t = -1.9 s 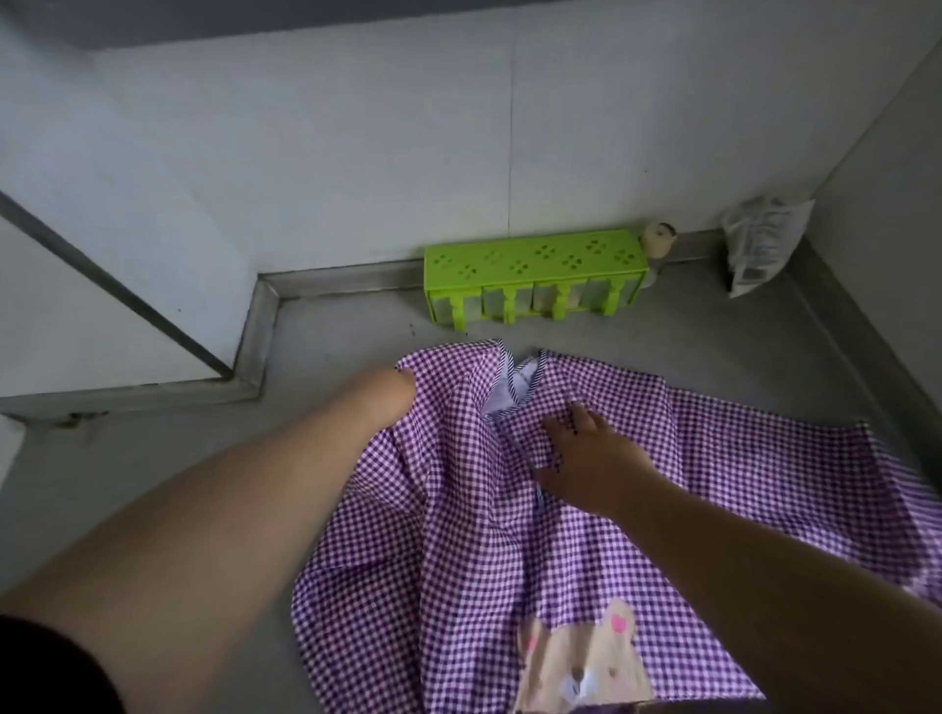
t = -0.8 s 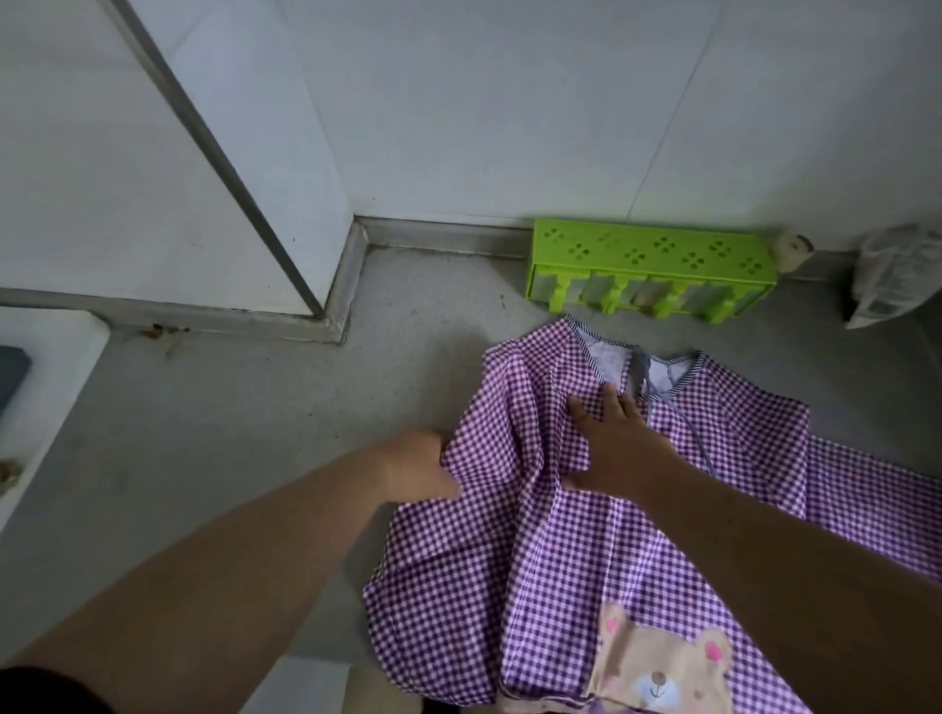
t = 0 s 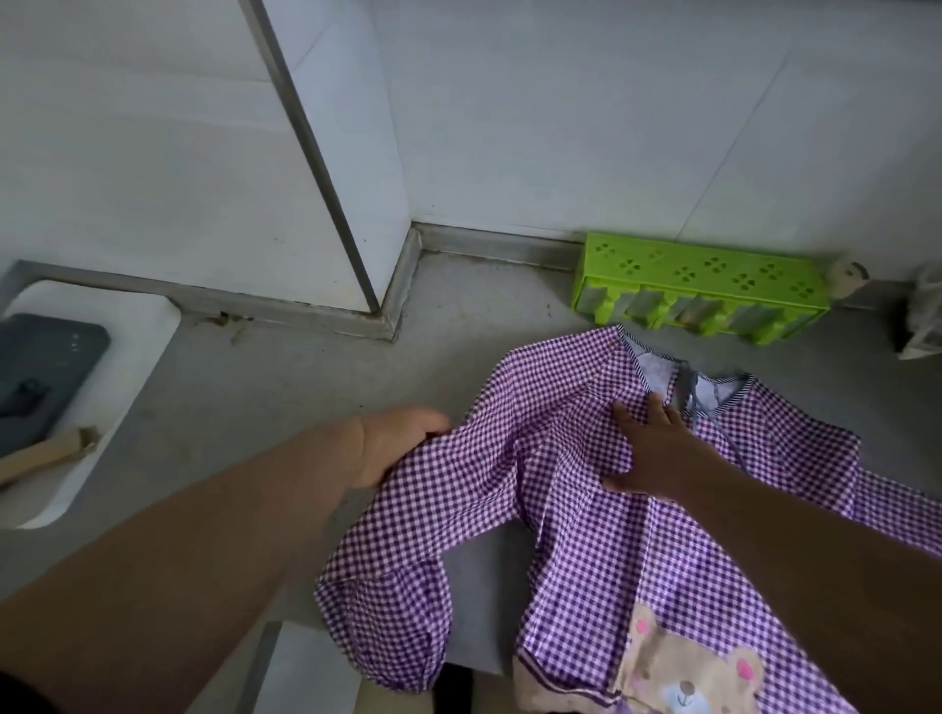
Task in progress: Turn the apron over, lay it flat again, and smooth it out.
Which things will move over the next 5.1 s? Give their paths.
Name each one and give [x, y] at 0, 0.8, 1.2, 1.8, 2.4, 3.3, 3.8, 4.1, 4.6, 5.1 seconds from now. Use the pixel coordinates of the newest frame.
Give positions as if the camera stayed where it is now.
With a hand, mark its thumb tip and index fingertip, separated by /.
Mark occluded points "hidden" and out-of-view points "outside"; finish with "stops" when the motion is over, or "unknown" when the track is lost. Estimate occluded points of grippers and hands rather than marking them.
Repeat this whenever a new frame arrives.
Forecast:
purple checkered apron: [655, 537] [658, 533] [648, 532] [648, 536] [639, 533] [677, 527] [676, 528] [677, 520] [672, 516] [664, 505]
left hand: [449, 427]/[443, 445] [399, 473]/[394, 394] [376, 473]/[374, 411] [339, 462]/[346, 426] [436, 496]/[448, 453] [514, 491]/[504, 509] [518, 477]/[535, 483] [514, 535]/[523, 517] [530, 537]/[546, 533] [474, 534]/[484, 523]
right hand: [597, 481]/[618, 394] [597, 482]/[620, 394] [598, 477]/[621, 393] [594, 478]/[619, 393] [575, 509]/[617, 439] [615, 546]/[620, 436] [616, 543]/[621, 434] [618, 539]/[621, 429] [621, 531]/[621, 422] [623, 517]/[627, 414]

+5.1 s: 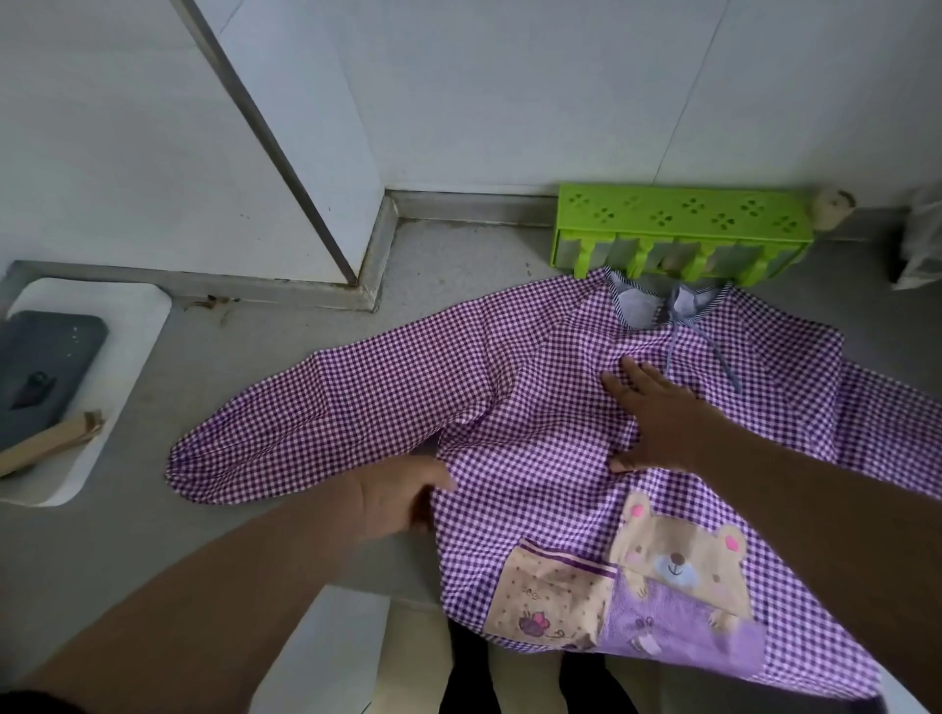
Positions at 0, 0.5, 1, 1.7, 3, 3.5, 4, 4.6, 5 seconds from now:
purple checkered apron: [640, 449] [647, 443] [641, 460] [637, 473] [604, 458] [598, 459] [607, 463] [600, 466] [601, 470]
left hand: [454, 487]/[466, 477] [519, 502]/[514, 468] [454, 580]/[445, 578] [451, 524]/[445, 471] [430, 534]/[450, 419] [495, 556]/[511, 449] [509, 574]/[518, 456] [430, 523]/[409, 512] [405, 535]/[381, 533]
right hand: [602, 464]/[606, 365] [560, 520]/[624, 424] [590, 544]/[620, 420] [599, 552]/[614, 429] [681, 591]/[719, 466] [688, 578]/[719, 467] [651, 650]/[648, 523] [649, 620]/[643, 503] [652, 624]/[642, 506]

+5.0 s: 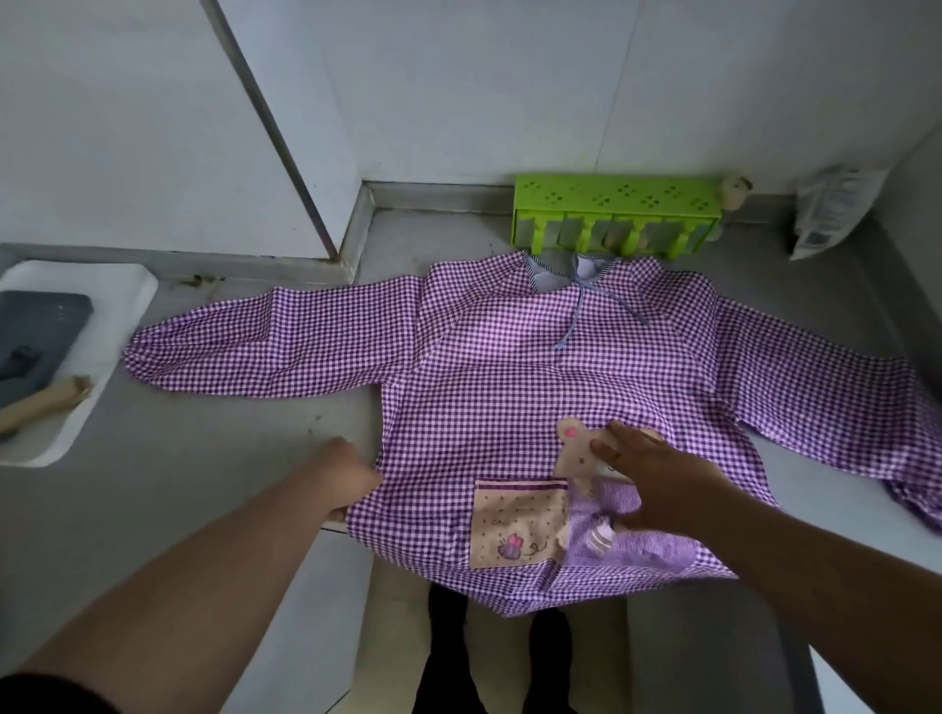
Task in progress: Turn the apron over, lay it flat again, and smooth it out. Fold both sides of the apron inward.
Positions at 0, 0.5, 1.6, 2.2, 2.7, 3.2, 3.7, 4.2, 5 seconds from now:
purple checkered apron: [556, 402] [558, 400] [564, 387] [563, 394] [568, 374] [557, 392] [549, 391] [534, 396] [530, 399]
left hand: [387, 470]/[365, 473] [456, 481]/[471, 386] [520, 388]/[539, 295] [523, 401]/[544, 311] [524, 401]/[551, 313] [515, 378]/[514, 316] [419, 352]/[413, 321] [283, 374]/[223, 390] [262, 365]/[240, 361]
right hand: [602, 523]/[593, 432] [623, 487]/[659, 399] [607, 349]/[624, 328] [582, 313]/[592, 316] [601, 146]/[617, 113] [534, 371]/[547, 304] [489, 387]/[500, 309] [486, 390]/[492, 308] [482, 390]/[488, 308]

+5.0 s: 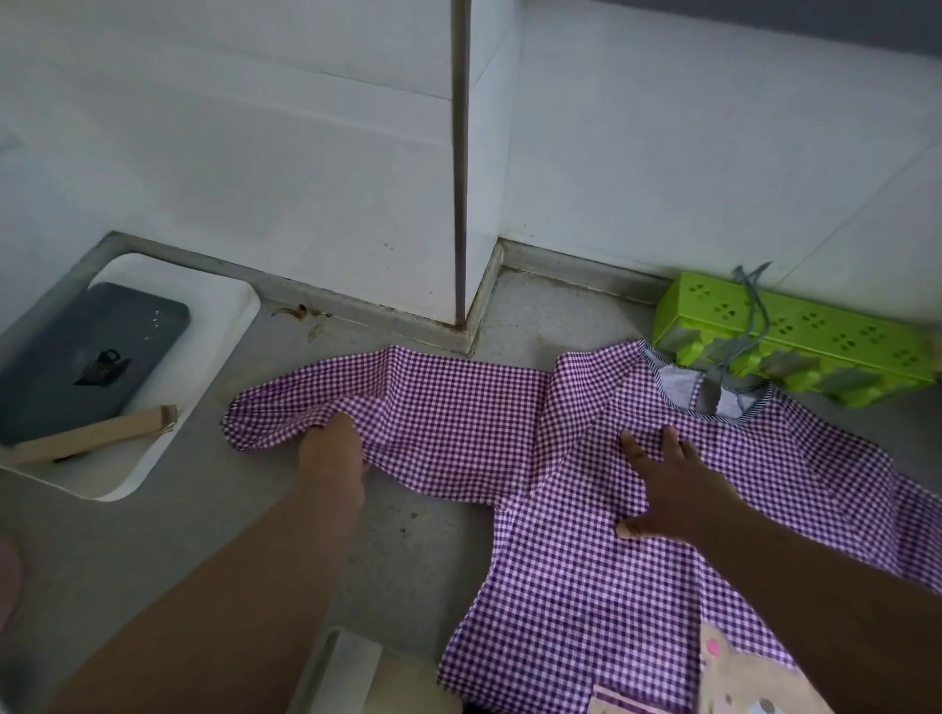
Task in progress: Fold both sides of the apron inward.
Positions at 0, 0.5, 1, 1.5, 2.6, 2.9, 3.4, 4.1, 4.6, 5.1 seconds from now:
purple checkered apron: [677, 567] [671, 557] [669, 563] [692, 569] [711, 568] [728, 571] [740, 575] [755, 579] [765, 581] [695, 573]
left hand: [358, 432]/[333, 417] [404, 336]/[405, 357] [616, 510]/[644, 490] [601, 522]/[646, 486] [716, 568]/[726, 504] [703, 539]/[722, 507] [730, 563]/[768, 510] [732, 562]/[773, 503] [748, 548]/[740, 466] [633, 434]/[626, 441]
right hand: [609, 528]/[626, 424] [597, 510]/[620, 418] [692, 447]/[687, 430] [775, 463]/[768, 475] [820, 567]/[812, 516] outside outside outside outside [766, 557]/[745, 540]

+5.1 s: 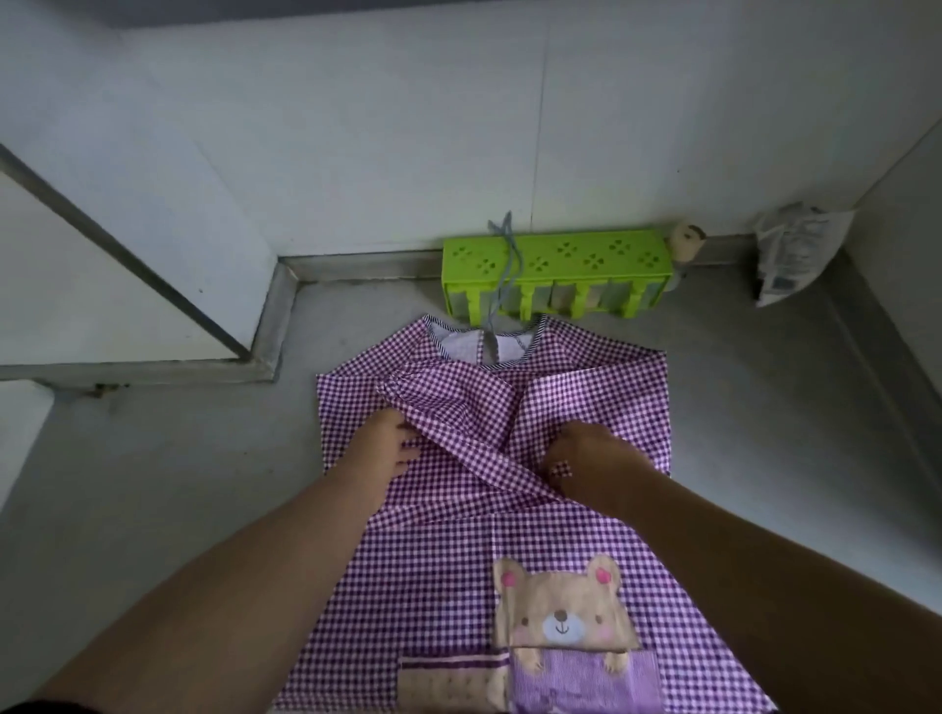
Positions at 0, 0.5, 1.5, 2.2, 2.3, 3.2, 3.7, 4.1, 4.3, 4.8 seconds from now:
purple checkered apron: [495, 518] [492, 517] [483, 523] [489, 494] [492, 487] [481, 521] [487, 537] [485, 552] [483, 555] [485, 587]
left hand: [411, 410]/[422, 417] [404, 383]/[407, 382] [400, 497]/[390, 432] [391, 463]/[400, 412] [392, 452]/[401, 403] [339, 545]/[334, 467] [300, 683]/outside outside/[316, 697] outside outside
right hand: [550, 482]/[537, 472] [532, 518]/[525, 433] [538, 507]/[530, 431] [546, 477]/[538, 401] [545, 469]/[539, 393] [469, 626]/[465, 529] [475, 621]/[469, 527] [473, 621]/[471, 528] [467, 625]/[472, 538] outside

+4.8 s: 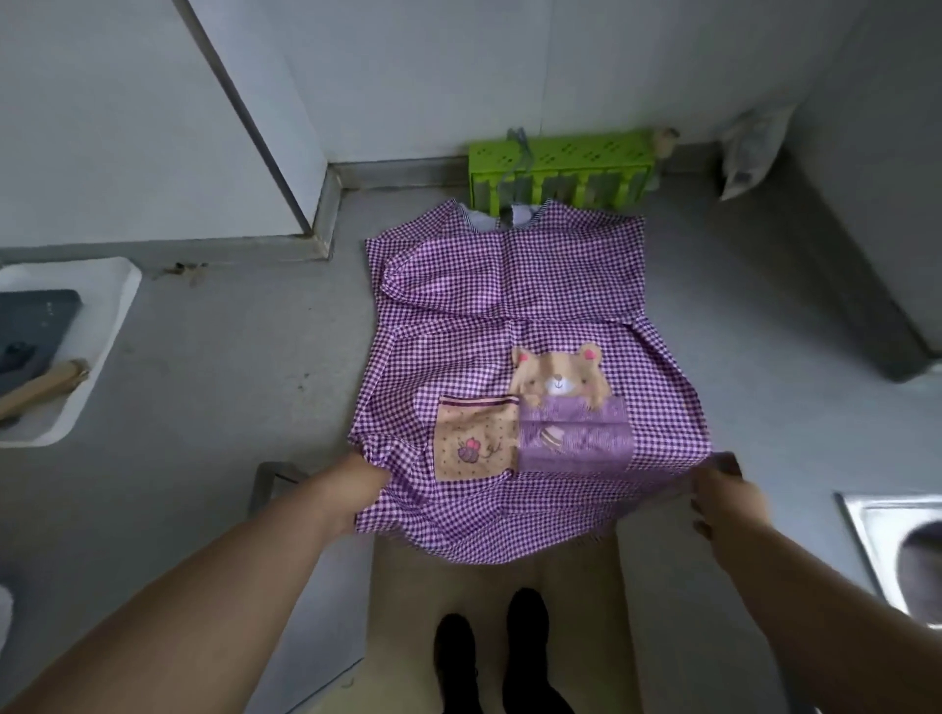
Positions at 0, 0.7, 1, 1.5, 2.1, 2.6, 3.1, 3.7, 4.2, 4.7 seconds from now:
purple checkered apron: [518, 368] [522, 388] [531, 404] [525, 409] [519, 413] [514, 397] [512, 407] [520, 410] [537, 359] [515, 385]
left hand: [393, 462]/[397, 468] [392, 458]/[404, 479] [423, 461]/[411, 461] [404, 482]/[403, 466] [366, 388]/[406, 379] [374, 407]/[413, 387] [399, 395]/[445, 356] [388, 438]/[400, 440] [394, 376]/[408, 355] [406, 397]/[416, 408]
right hand: [695, 470]/[691, 483] [680, 468]/[684, 476] [693, 434]/[685, 453] [706, 468]/[700, 485] [722, 413]/[713, 364] [662, 448]/[656, 416] [702, 427]/[675, 412] [677, 483]/[679, 478] [803, 379]/[766, 375] [682, 389]/[675, 405]

